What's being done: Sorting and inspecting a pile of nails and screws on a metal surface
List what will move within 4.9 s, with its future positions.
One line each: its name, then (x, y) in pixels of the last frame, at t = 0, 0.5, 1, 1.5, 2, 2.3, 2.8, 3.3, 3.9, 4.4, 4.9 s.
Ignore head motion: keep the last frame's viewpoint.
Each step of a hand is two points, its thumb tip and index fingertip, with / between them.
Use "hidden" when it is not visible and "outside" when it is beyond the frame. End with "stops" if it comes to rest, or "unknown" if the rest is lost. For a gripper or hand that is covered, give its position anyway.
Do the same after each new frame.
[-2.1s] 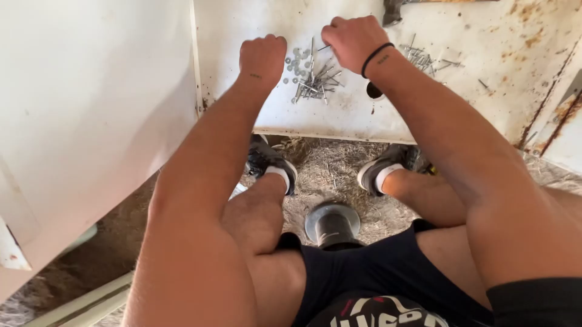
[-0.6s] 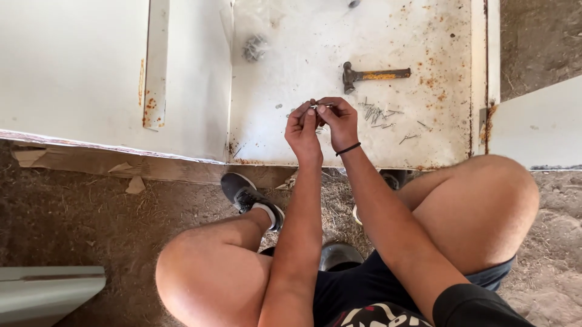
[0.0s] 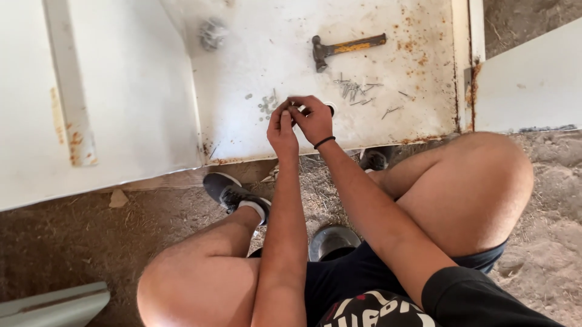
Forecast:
steel nail: (292, 104) (363, 114) hidden hidden hidden hidden hidden hidden hidden hidden hidden
steel nail: hidden hidden hidden (292, 121) (279, 126) (282, 131) (283, 134) (283, 132) (285, 131) (287, 128) (346, 121)
small metal washer: hidden hidden hidden (269, 131) (276, 133) (281, 133) (281, 132) (282, 132) (286, 130) (288, 127) hidden
left hand: (286, 112)/(287, 103) (274, 137)/(268, 131) (274, 132)/(270, 130) (272, 134)/(271, 134) (278, 134)/(275, 131) (283, 134)/(279, 129) (282, 136)/(278, 131) (283, 135)/(279, 132) (286, 132)/(284, 128) (287, 131)/(278, 125) (291, 135)/(289, 130)
right hand: (289, 107)/(290, 99) (355, 113)/(359, 112) (328, 109)/(328, 103) (292, 126)/(296, 122) (280, 124)/(284, 119) (288, 124)/(289, 121) (289, 127)/(290, 123) (289, 128)/(291, 124) (288, 132)/(288, 130) (292, 129)/(291, 126) (343, 120)/(345, 118)

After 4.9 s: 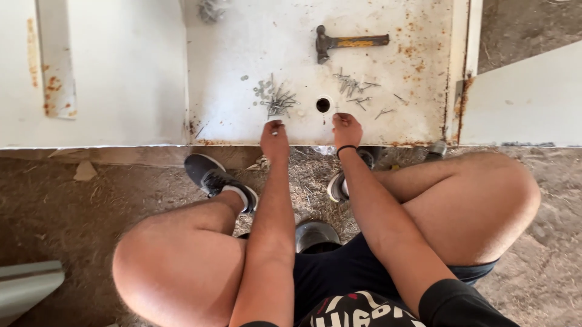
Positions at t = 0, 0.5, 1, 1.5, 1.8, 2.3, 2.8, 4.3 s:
steel nail: (337, 118) (351, 112) stops
steel nail: hidden hidden hidden (287, 113) (300, 109) (295, 118) (286, 117) (280, 128)
left hand: (281, 126)/(279, 121) (260, 123)/(251, 111) (256, 109)/(253, 105) (256, 113)/(253, 110) (257, 114)/(254, 112) (255, 120)/(255, 119) (276, 122)/(273, 117) (276, 129)/(272, 124)
right hand: (333, 118)/(336, 116) (349, 117)/(353, 116) (306, 121)/(310, 117) (284, 116)/(288, 114) (296, 115)/(301, 116) (292, 122)/(295, 122) (290, 115)/(291, 111) (280, 130)/(284, 128)

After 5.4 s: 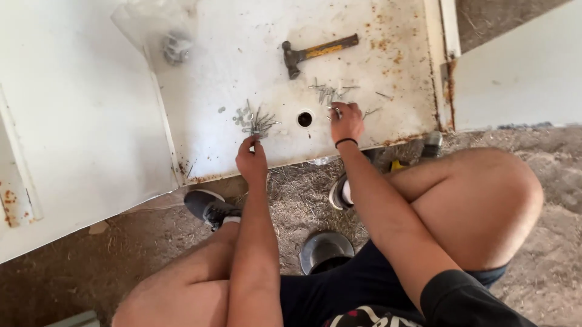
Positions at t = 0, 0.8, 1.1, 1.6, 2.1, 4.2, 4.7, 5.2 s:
steel nail: hidden (270, 139) (259, 135) (270, 121) (293, 105) hidden (278, 129) (278, 127)
left hand: (258, 143)/(258, 137) (248, 134)/(248, 130) (247, 137)/(245, 136) (244, 140)/(242, 139) (235, 146)/(237, 145) (283, 152)/(283, 149) (273, 127)/(270, 126) (275, 129)/(273, 127)
right hand: (332, 112)/(332, 107) (274, 141)/(270, 136) (263, 138)/(260, 133) (268, 123)/(272, 121) (292, 102)/(295, 110) (282, 143)/(278, 142) (281, 127)/(281, 123) (281, 126)/(279, 122)

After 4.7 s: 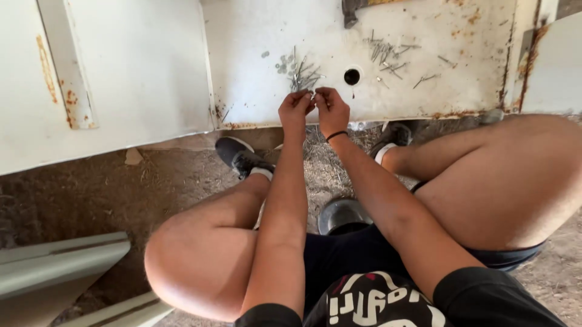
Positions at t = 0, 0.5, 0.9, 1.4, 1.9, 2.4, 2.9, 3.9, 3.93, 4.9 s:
steel nail: (313, 95) (313, 93) (309, 94) (332, 89) (391, 78) hidden hidden hidden hidden hidden
left hand: (308, 93)/(305, 91) (310, 95)/(308, 93) (306, 98)/(306, 93) (322, 99)/(326, 89) (272, 101)/(270, 94) (288, 92)/(283, 83) (295, 88)/(290, 86) (269, 97)/(268, 94) (268, 98)/(268, 94) (275, 100)/(272, 95)
right hand: (317, 93)/(317, 89) (318, 93)/(315, 88) (312, 94)/(307, 88) (331, 92)/(332, 87) (391, 76)/(390, 74) (322, 92)/(321, 85) (315, 90)/(315, 84) (295, 94)/(291, 85) (294, 93)/(291, 85) (287, 92)/(289, 89)

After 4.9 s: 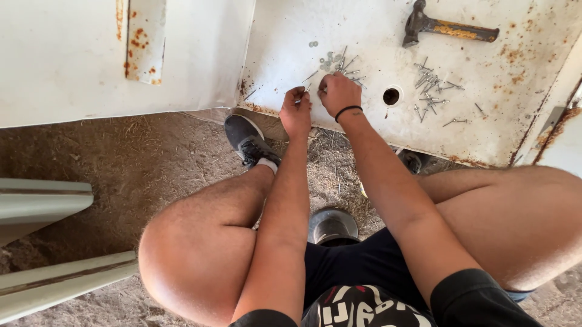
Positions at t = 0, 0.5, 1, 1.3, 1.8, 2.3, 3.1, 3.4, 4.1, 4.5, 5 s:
steel nail: (307, 88) (330, 87) (338, 91) (341, 89) (341, 89) (351, 89) (413, 87) hidden hidden hidden hidden
steel nail: (312, 75) (312, 75) (312, 75) (312, 75) (312, 75) (312, 75) (312, 75) (312, 75) (304, 77) (312, 80) (329, 86)
small metal washer: hidden (339, 88) (342, 93) (342, 91) (341, 89) (351, 89) hidden hidden hidden hidden hidden
small metal washer: hidden hidden hidden hidden hidden hidden hidden hidden (329, 67) (323, 73) (330, 85)
left hand: (305, 95)/(303, 89) (324, 89)/(326, 84) (332, 92)/(330, 90) (336, 91)/(334, 89) (339, 88)/(338, 87) (353, 93)/(349, 84) (312, 97)/(312, 91) (305, 83)/(302, 69) (304, 80)/(304, 77) (313, 82)/(312, 76) (323, 89)/(324, 82)
right hand: (319, 91)/(322, 88) (338, 87)/(340, 84) (345, 90)/(344, 89) (345, 89)/(345, 88) (342, 89)/(347, 86) (351, 91)/(355, 86) (411, 88)/(408, 83) (371, 91)/(370, 85) (328, 69)/(333, 68) (323, 73)/(324, 70) (332, 86)/(332, 82)

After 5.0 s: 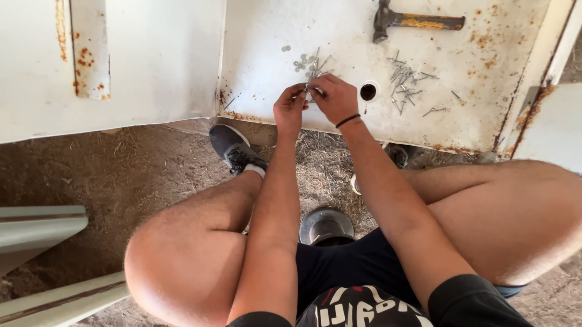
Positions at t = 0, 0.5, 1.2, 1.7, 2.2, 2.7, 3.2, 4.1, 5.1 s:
steel nail: (306, 89) (309, 92) (310, 88) (313, 92) (313, 92) (312, 92) (327, 78) hidden hidden
small metal washer: (308, 88) (310, 93) (309, 90) (314, 91) (313, 91) (310, 92) (332, 78) hidden hidden
left hand: (303, 92)/(304, 86) (306, 92)/(307, 88) (307, 91)/(307, 88) (307, 92)/(307, 86) (310, 91)/(308, 86) (306, 92)/(303, 88) (312, 89)/(306, 85) (307, 99)/(304, 93) (260, 85)/(261, 85)
right hand: (311, 89)/(310, 85) (312, 95)/(312, 91) (308, 93)/(312, 84) (316, 88)/(318, 82) (314, 91)/(317, 85) (308, 96)/(311, 85) (334, 79)/(335, 72) (378, 82)/(381, 77) (314, 68)/(310, 65)

